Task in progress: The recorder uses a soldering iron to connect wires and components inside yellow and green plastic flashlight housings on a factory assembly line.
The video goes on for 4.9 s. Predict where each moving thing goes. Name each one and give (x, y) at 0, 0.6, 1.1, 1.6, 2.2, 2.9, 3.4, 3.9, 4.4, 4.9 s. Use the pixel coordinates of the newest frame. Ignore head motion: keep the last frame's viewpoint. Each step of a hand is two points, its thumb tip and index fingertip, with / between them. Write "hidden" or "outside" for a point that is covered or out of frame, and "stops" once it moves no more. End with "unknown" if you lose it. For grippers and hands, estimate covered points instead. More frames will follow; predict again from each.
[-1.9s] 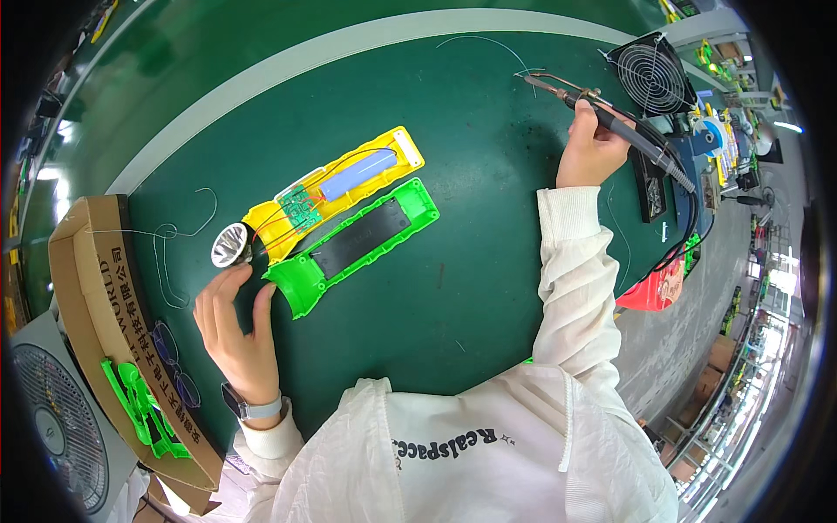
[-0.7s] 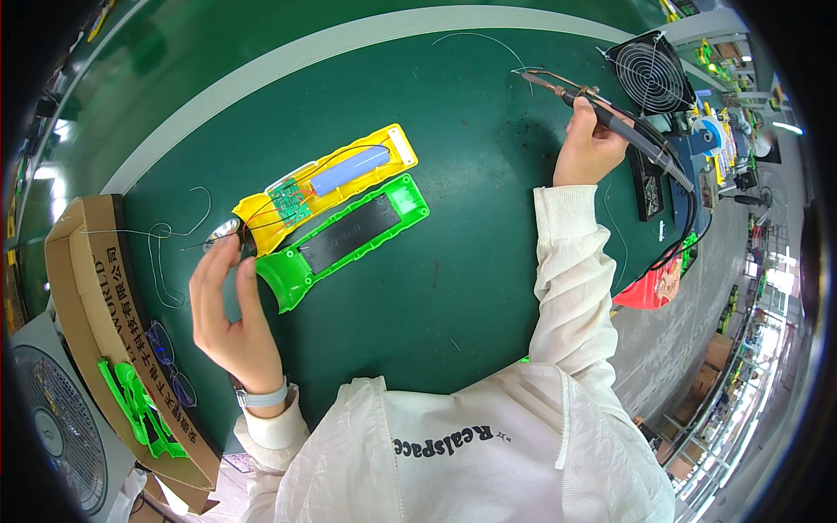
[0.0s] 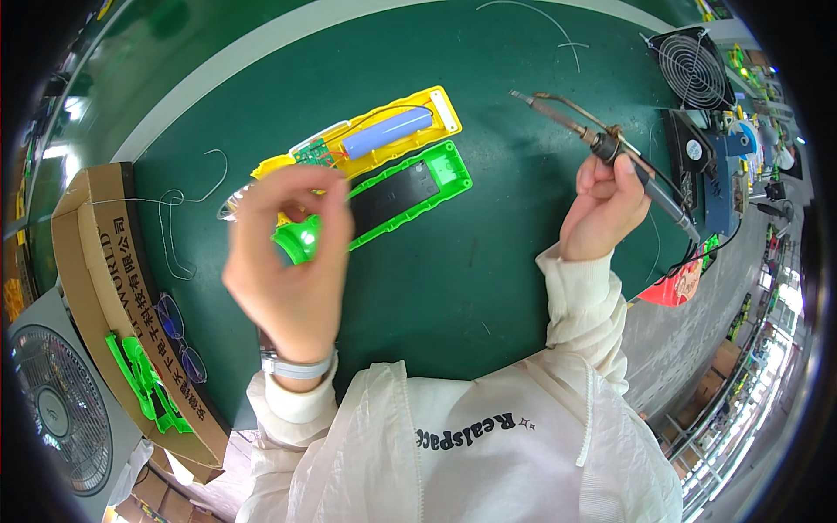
soldering iron with solder feed tube: (609, 149) (579, 192) (575, 189) (547, 207) (525, 205) (518, 209) (520, 211) (516, 210) (526, 205) (519, 205)
thin black lead wire: (335, 170) hidden hidden (412, 180) stops
left hand: (339, 190)/(323, 178) (397, 200)/(409, 180) (391, 199)/(409, 175) (383, 193)/(386, 188) stops
right hand: (625, 157)/(621, 151) (597, 197)/(599, 188) (600, 199)/(600, 188) (568, 219)/(578, 197) (543, 213)/(558, 192) (531, 218)/(550, 200) (532, 225)/(555, 200) (533, 220)/(551, 200) (546, 213)/(551, 205) (535, 212)/(548, 198)

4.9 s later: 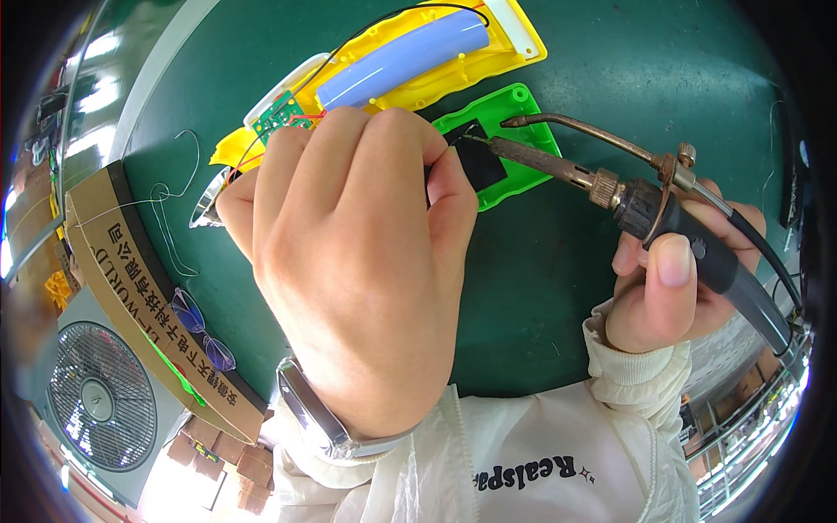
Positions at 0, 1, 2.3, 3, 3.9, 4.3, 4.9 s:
soldering iron with solder feed tube: (641, 209) (632, 220) (631, 222) (631, 221) (671, 231) (677, 225) (706, 202)
yellow flashlight housing with battery and circuit board: (371, 75) (371, 75) (371, 75) (371, 75) (371, 75) (371, 75) (346, 100)
silver flashlight reflector: (209, 201) (209, 201) (209, 201) (209, 201) (209, 201) (209, 201) (197, 226)
thin black lead wire: (456, 143) (458, 143) (460, 144) (459, 144) (456, 142) (457, 137) (354, 211)
left hand: (415, 167)/(412, 167) (418, 169)/(419, 170) (421, 168)/(422, 170) (421, 168)/(422, 170) (423, 161)/(419, 171) (417, 155)/(418, 159) (292, 224)/(241, 208)
right hand: (674, 244)/(679, 200) (664, 264)/(664, 212) (663, 268)/(676, 215) (665, 270)/(678, 212) (692, 281)/(708, 231) (694, 266)/(721, 220) (735, 238)/(738, 206)

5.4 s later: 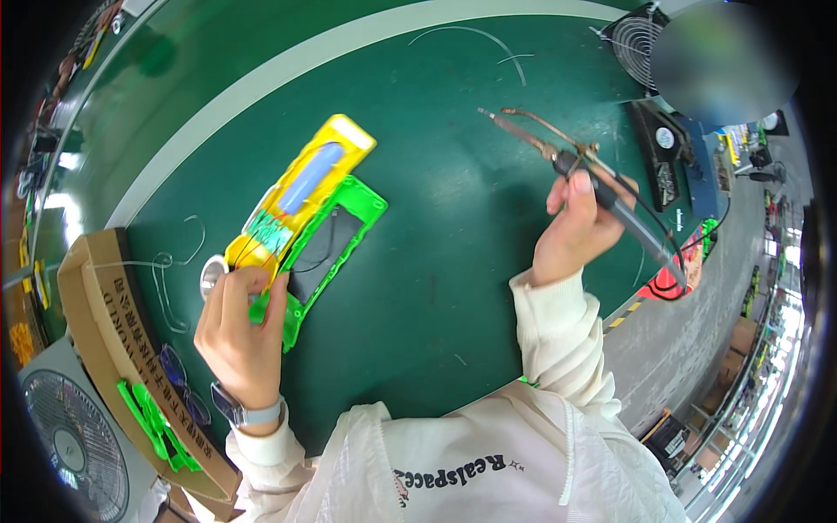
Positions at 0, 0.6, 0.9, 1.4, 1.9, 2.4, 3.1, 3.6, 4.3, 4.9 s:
soldering iron with solder feed tube: (578, 170) (614, 101) (613, 101) (612, 103) (597, 115) (542, 228) (515, 245) (494, 258) stops
green flashlight housing with black panel: (318, 254) (334, 227) (342, 227) (355, 208) (366, 205) stops
silver flashlight reflector: (214, 276) (268, 303) stops
thin black lead wire: (320, 259) (331, 220) (331, 220) (331, 220) (331, 220) (331, 220) hidden hidden hidden hidden
thin red lead wire: hidden hidden hidden hidden (280, 252) (327, 263) (354, 240) hidden hidden hidden
left hand: (276, 281)/(261, 281) (338, 334)/(319, 308) (353, 342)/(354, 320) (376, 321)/(371, 301) (261, 292)/(265, 260) (298, 267)/(310, 246) (366, 208)/(351, 205) (373, 212)/(354, 205) (370, 207)/(373, 195) (381, 211)/(377, 197)
right hand: (578, 167)/(597, 168) (585, 81)/(601, 87) (583, 80)/(599, 87) (585, 82)/(601, 88) (601, 112)/(607, 116) (558, 228)/(568, 202) (524, 254)/(545, 225) (486, 276)/(530, 244) (488, 273)/(531, 245) (482, 276)/(527, 246)

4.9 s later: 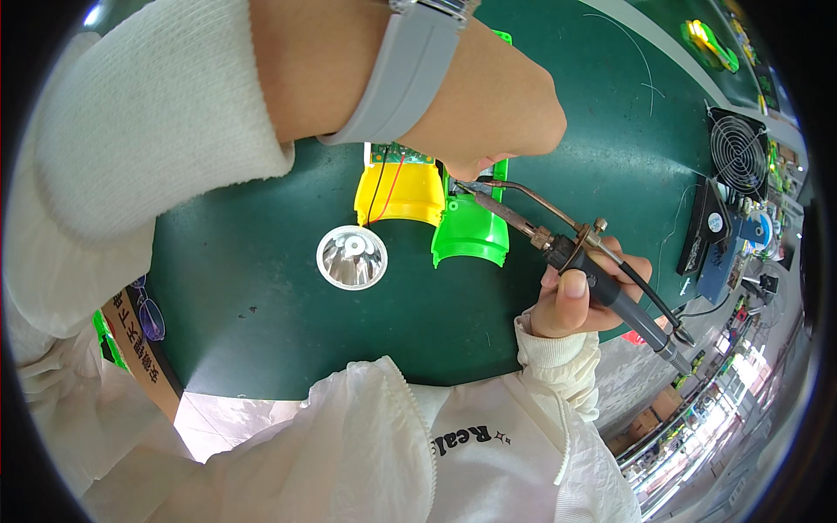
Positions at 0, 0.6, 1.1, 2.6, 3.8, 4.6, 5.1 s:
left hand: (480, 157)/(476, 138) (486, 152)/(480, 126) (487, 160)/(486, 138) (433, 165)/(455, 153) (440, 45)/(474, 68) (440, 156)/(463, 143) (433, 142)/(457, 131)
right hand: (560, 274)/(598, 259) (570, 274)/(600, 260) (566, 275)/(600, 259) (568, 272)/(601, 255) (569, 272)/(604, 252) (573, 277)/(615, 246) (569, 272)/(610, 247)

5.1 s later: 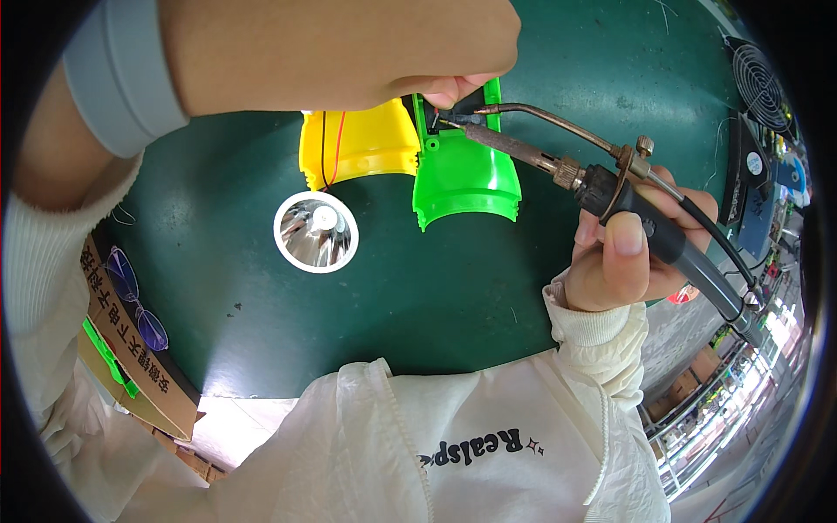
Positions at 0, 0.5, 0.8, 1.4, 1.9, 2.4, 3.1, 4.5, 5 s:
left hand: (392, 76)/(424, 59) (393, 70)/(427, 66) (392, 63)/(420, 55) (378, 71)/(403, 53) (391, 61)/(415, 54) (406, 62)/(411, 50) (428, 70)/(387, 49) (438, 71)/(404, 50) (422, 60)/(381, 30)
right hand: (606, 223)/(654, 188) (604, 222)/(654, 185) (599, 220)/(651, 189) (591, 220)/(651, 194) (589, 225)/(646, 196) (591, 220)/(648, 193) (592, 221)/(639, 200) (597, 223)/(643, 201) (589, 223)/(648, 197)

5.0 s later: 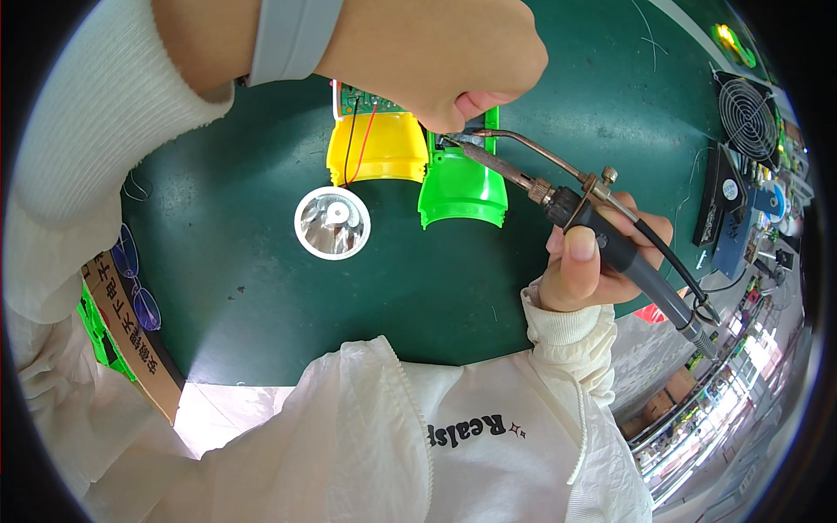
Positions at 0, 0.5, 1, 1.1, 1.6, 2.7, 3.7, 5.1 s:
soldering iron with solder feed tube: (572, 212) (571, 210) (578, 214) (576, 212) (577, 210) (579, 210) (578, 209) (700, 192)
left hand: (438, 88)/(407, 57) (460, 100)/(420, 71) (458, 109)/(440, 89) (460, 121)/(443, 103) (472, 161)/(453, 147) (490, 183)/(470, 171) (500, 163)/(479, 144) unknown
right hand: (563, 232)/(616, 213) (559, 230)/(619, 212) (565, 234)/(624, 212) (587, 236)/(618, 209) (594, 237)/(616, 205) (590, 234)/(618, 203) (592, 232)/(619, 203) (716, 209)/(712, 197)

